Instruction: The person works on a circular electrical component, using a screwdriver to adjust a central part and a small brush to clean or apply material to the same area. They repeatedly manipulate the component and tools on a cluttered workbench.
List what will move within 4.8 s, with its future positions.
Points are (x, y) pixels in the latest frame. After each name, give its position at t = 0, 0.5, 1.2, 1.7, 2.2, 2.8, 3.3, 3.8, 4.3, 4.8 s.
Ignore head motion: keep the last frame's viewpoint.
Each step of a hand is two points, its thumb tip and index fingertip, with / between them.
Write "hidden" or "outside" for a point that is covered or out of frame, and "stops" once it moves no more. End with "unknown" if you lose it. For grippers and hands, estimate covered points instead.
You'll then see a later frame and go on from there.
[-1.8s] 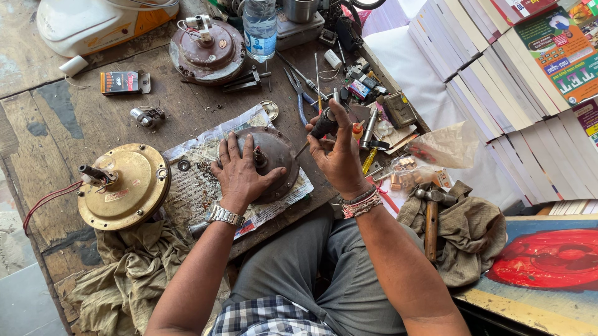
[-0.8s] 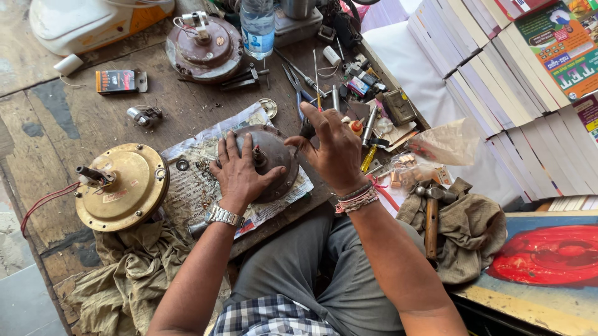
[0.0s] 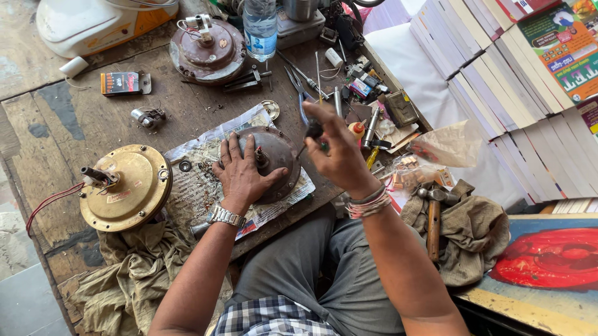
left hand: (285, 173)/(251, 136) (285, 174)/(252, 137) (285, 173)/(252, 136) (285, 173)/(250, 136) (276, 168)/(252, 135) (277, 162)/(255, 149) (270, 166)/(266, 150) (267, 164)/(267, 150) (274, 160)/(253, 156) (278, 166)/(254, 149)
right hand: (300, 139)/(305, 105) (298, 142)/(312, 100) (303, 140)/(321, 99) (301, 139)/(307, 108) (311, 138)/(324, 99) (307, 139)/(318, 101) (308, 142)/(313, 104) (298, 133)/(318, 97) stops

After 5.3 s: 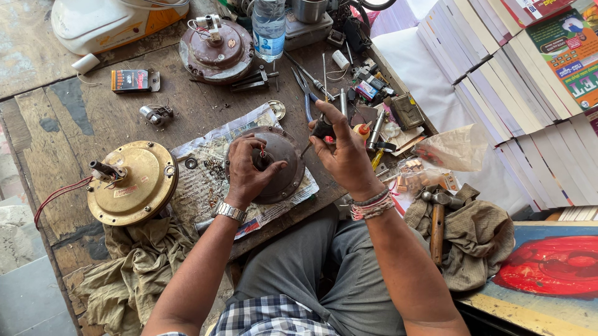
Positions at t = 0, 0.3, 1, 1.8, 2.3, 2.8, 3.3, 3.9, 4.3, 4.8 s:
black-handled screwdriver: (320, 131) (318, 131) (322, 130) (322, 129) (324, 134) (324, 134) (344, 128) (332, 134) (338, 133) (333, 134)
left hand: (285, 167)/(263, 147) (283, 166)/(262, 148) (271, 160)/(269, 155) (281, 168)/(262, 149) (274, 162)/(268, 155) (277, 163)/(271, 155) (284, 169)/(251, 140) (285, 185)/(248, 143) (292, 173)/(249, 143) (293, 171)/(250, 141)
right hand: (308, 140)/(319, 104) (303, 138)/(321, 104) (306, 136)/(330, 102) (306, 137)/(329, 103) (307, 139)/(328, 103) (311, 142)/(326, 108) (331, 132)/(358, 100) (322, 141)/(334, 107) (327, 139)/(347, 106) (320, 142)/(341, 109)

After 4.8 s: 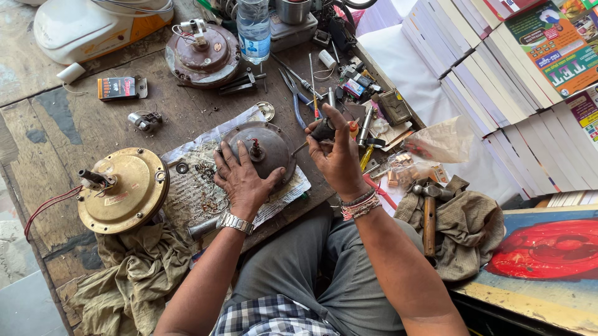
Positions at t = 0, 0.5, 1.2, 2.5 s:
black-handled screwdriver: (320, 133) (308, 129) stops
left hand: (284, 171)/(240, 143) (282, 171)/(240, 143) (260, 151)/(261, 138) (268, 154)/(259, 137)
right hand: (308, 141)/(326, 108) (294, 134)/(303, 102) (289, 137)/(301, 99) (293, 139)/(308, 100)

